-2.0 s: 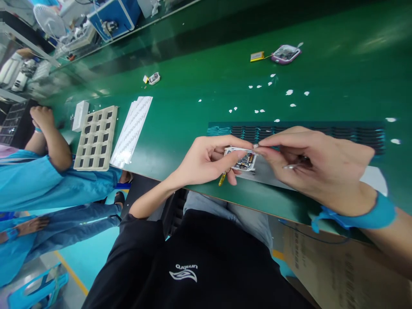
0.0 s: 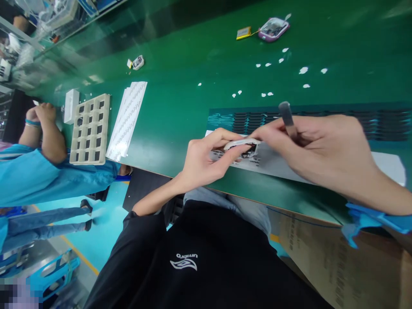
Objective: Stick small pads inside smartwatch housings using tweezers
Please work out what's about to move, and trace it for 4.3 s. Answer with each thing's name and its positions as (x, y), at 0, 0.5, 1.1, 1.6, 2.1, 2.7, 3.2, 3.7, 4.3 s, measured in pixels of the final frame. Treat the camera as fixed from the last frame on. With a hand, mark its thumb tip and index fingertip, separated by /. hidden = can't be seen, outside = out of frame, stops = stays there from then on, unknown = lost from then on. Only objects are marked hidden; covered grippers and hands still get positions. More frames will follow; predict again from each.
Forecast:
metal tweezers: (288, 122) (289, 115) (328, 88) (332, 104) (328, 106) (329, 105) (327, 107) (328, 98) (290, 111)
white smartwatch housing with battery: (242, 147) (239, 164) (239, 160) (266, 155) (269, 157) (269, 159) (268, 161) (249, 144) (240, 133)
left hand: (250, 151)/(246, 145) (241, 166)/(247, 158) (245, 163)/(249, 157) (267, 166)/(282, 148) (268, 167)/(286, 151) (266, 166)/(285, 154) (262, 158)/(284, 160) (246, 145)/(258, 141) (231, 131)/(244, 130)
right hand: (254, 131)/(252, 143) (272, 118)/(269, 143) (302, 90)/(287, 121) (303, 103)/(290, 133) (296, 96)/(287, 134) (293, 97)/(286, 135) (292, 105)/(284, 140) (318, 88)/(277, 104) (261, 109)/(255, 111)

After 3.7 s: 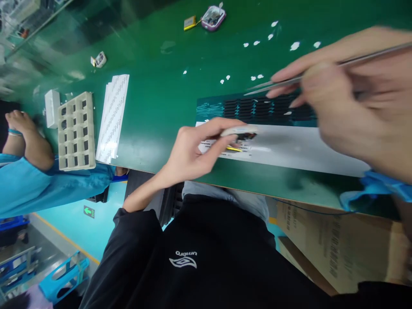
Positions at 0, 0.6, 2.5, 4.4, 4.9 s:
metal tweezers: (322, 73) (281, 93) (292, 146) (310, 104) (303, 116)
white smartwatch housing with battery: (239, 133) (226, 123) (214, 101) (214, 96) (136, 6)
left hand: (236, 135)/(249, 129) (221, 121)/(236, 118) (227, 98)/(221, 109) (227, 102)/(222, 81) (153, 44)/(147, 30)
right hand: (311, 62)/(267, 86) (251, 93)/(245, 96) (300, 151)/(251, 138) (279, 111)/(261, 86) (266, 107)/(267, 82)

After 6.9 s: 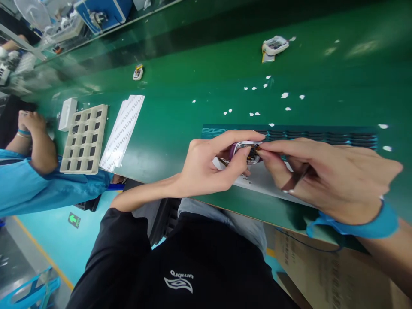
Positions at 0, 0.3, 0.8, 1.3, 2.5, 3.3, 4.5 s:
metal tweezers: hidden (274, 155) (267, 159) (263, 165) hidden (255, 166) hidden
purple smartwatch housing with battery: (243, 152) (238, 149) (238, 155) (233, 159) (230, 157) (231, 156) (235, 157)
left hand: (251, 150)/(266, 145) (246, 147)/(260, 144) (269, 157)/(253, 152) (259, 155)/(243, 156) (244, 150)/(243, 152) (245, 149)/(235, 147) (246, 162)/(238, 157)

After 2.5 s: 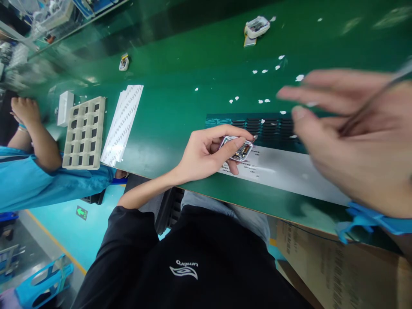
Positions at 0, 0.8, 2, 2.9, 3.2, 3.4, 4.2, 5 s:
metal tweezers: hidden (264, 157) hidden (294, 124) (375, 90) (345, 100) (355, 99) (355, 97)
purple smartwatch housing with battery: (236, 149) (238, 147) (241, 149) (237, 171) (242, 152) (265, 162) (270, 164) (260, 162)
left hand: (253, 141)/(250, 143) (253, 140)/(241, 138) (254, 154)/(244, 149) (238, 171)/(245, 169) (251, 155)/(255, 148) (279, 177)/(281, 158) (283, 180)/(286, 160) (258, 160)/(272, 154)

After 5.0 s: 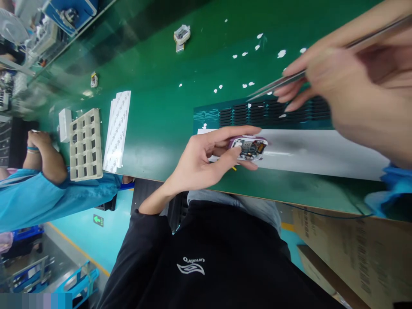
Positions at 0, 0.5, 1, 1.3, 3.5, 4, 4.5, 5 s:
metal tweezers: (322, 67) (276, 96) (276, 98) (297, 82) hidden (282, 134) (280, 130) (278, 125)
purple smartwatch housing with battery: (248, 149) (210, 129) (209, 122) (207, 121) (172, 126) (170, 125) (145, 58) (126, 64)
white smartwatch housing with battery: (182, 34) (182, 34) (182, 34) (182, 34) (182, 34) (182, 34) (182, 34) (143, 50)
left hand: (245, 147)/(260, 138) (219, 125)/(229, 126) (219, 121)/(230, 120) (221, 124)/(231, 122) (203, 108)/(210, 114) (216, 108)/(203, 115) (166, 68)/(159, 68) (146, 54)/(150, 57)
right hand: (304, 49)/(272, 78) (249, 103)/(242, 107) (246, 107)/(241, 113) (265, 84)/(255, 80) unknown

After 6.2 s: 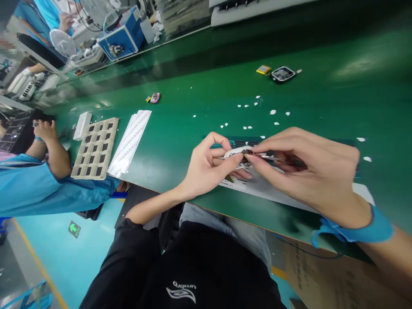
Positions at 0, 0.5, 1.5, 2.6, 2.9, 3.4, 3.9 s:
metal tweezers: (270, 158) (270, 177) (256, 174) (253, 174) (248, 181) (260, 159) (292, 143)
white smartwatch housing with battery: (239, 155) (238, 159) (232, 169) (225, 165) (225, 164) (226, 166) (227, 172)
left hand: (257, 154)/(224, 152) (247, 156)/(250, 149) (249, 170)/(241, 164) (236, 167)/(230, 157) (250, 166)/(230, 159) (250, 169)/(229, 165) (240, 171)/(234, 170)
right hand: (247, 154)/(251, 153) (253, 154)/(253, 160) (259, 160)/(234, 157) (260, 161)/(235, 162) (250, 167)/(233, 159) (236, 162)/(233, 161) (262, 134)/(250, 159)

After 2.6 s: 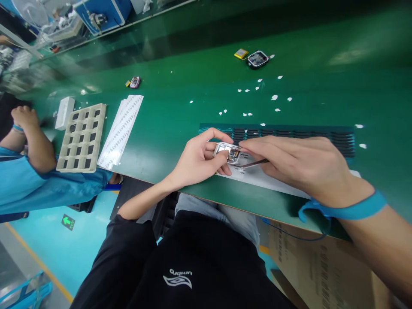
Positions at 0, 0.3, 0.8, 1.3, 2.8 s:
metal tweezers: (253, 163) (248, 170) (263, 147) (301, 128) (319, 114)
white smartwatch housing with battery: (228, 154) (229, 152) (231, 153) (229, 161) (242, 153)
left hand: (237, 156)/(230, 146) (253, 155)/(230, 147) (252, 158)/(229, 154) (240, 161)/(234, 159) (246, 158)/(255, 146)
right hand: (261, 150)/(235, 150) (250, 156)/(233, 147) (238, 150)/(233, 150) (271, 119)/(251, 148) (296, 103)/(291, 128)

